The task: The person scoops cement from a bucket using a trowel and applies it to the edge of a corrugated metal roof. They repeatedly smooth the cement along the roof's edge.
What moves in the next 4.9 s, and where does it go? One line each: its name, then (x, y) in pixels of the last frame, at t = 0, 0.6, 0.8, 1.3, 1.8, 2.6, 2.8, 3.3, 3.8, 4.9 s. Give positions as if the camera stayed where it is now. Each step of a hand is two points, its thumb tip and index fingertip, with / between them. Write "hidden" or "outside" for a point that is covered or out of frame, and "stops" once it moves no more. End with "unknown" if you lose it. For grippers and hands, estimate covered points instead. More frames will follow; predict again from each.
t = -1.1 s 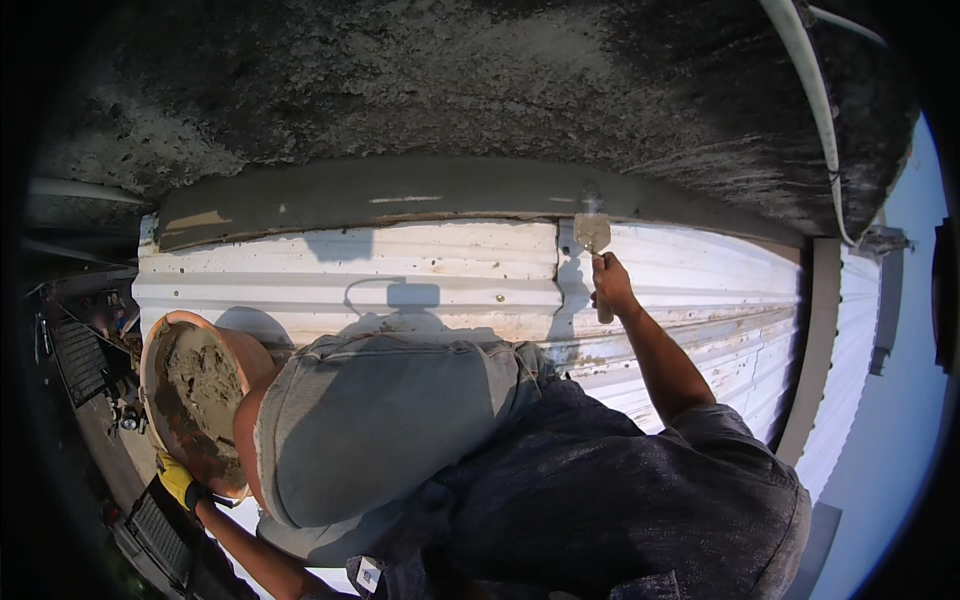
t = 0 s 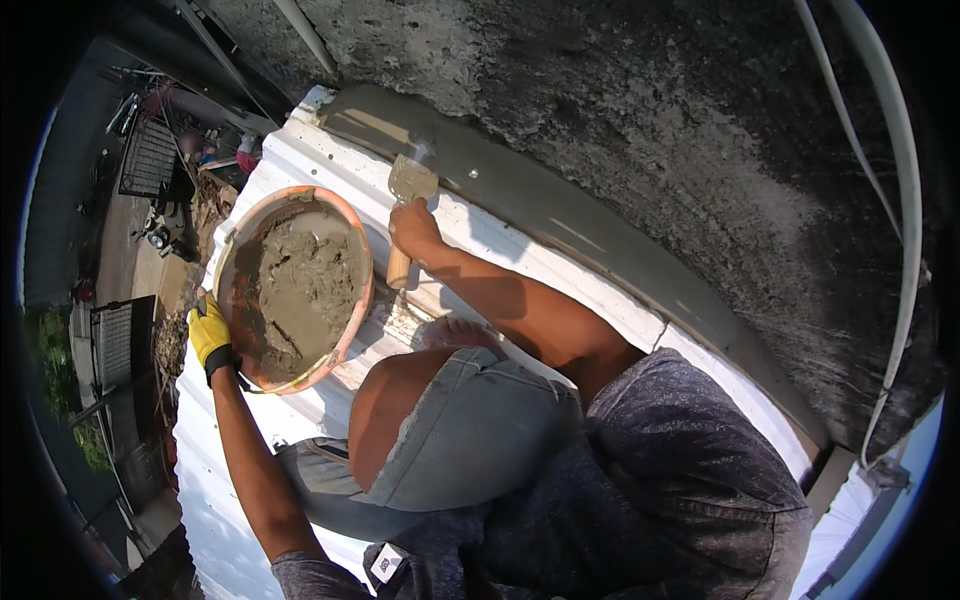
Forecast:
metal trowel with wooden handle: (411, 195) (428, 160) (495, 204) (409, 136) (552, 248) (727, 378) (720, 406) (692, 442) (770, 568) outside
orange bucket of cement: (294, 289) (294, 289) (294, 289) (294, 289) (294, 289) (294, 289) (294, 289) (285, 290) (313, 289) (389, 213)
left hand: (202, 291)/(196, 307) (205, 287)/(204, 300) (206, 297)/(204, 305) (208, 289)/(208, 295) (203, 291)/(199, 305) (181, 307)/(181, 306) (196, 328)/(206, 325) (228, 337)/(240, 343) (253, 296)/(278, 306) (342, 159)/(338, 196)
right hand: (394, 206)/(412, 212) (447, 170)/(457, 168) (515, 223)/(527, 222) (422, 172)/(432, 167) (560, 266)/(570, 266) (719, 399)/(722, 407) (712, 436)/(721, 433) (718, 503)/(725, 485) outside/(778, 598) outside

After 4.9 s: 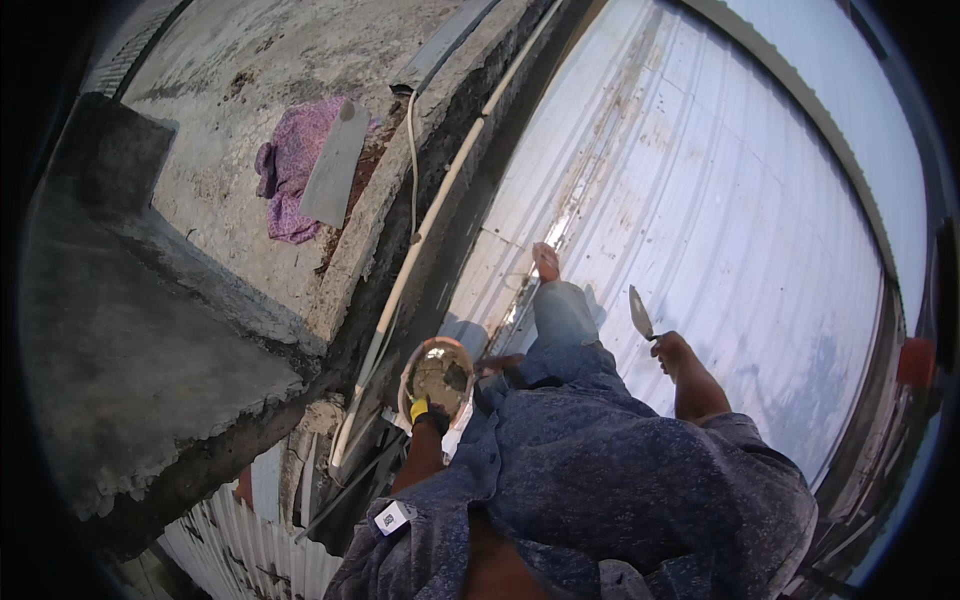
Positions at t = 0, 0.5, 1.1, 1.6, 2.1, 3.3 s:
metal trowel with wooden handle: (643, 319) (655, 341) (663, 346) (649, 315) (620, 135) (585, 136)
orange bucket of cement: (438, 381) (477, 296) (598, 151) (615, 130) stops
left hand: (426, 393)/(434, 394) (466, 303)/(469, 313) (597, 151)/(594, 154) (609, 126)/(609, 130) (512, 15)/(499, 9) (493, 27)/(468, 13)
right hand: (653, 353)/(657, 354) (657, 375)/(660, 375) (652, 366)/(654, 370) (650, 330)/(659, 337) (633, 142)/(635, 142) (588, 151)/(587, 150)

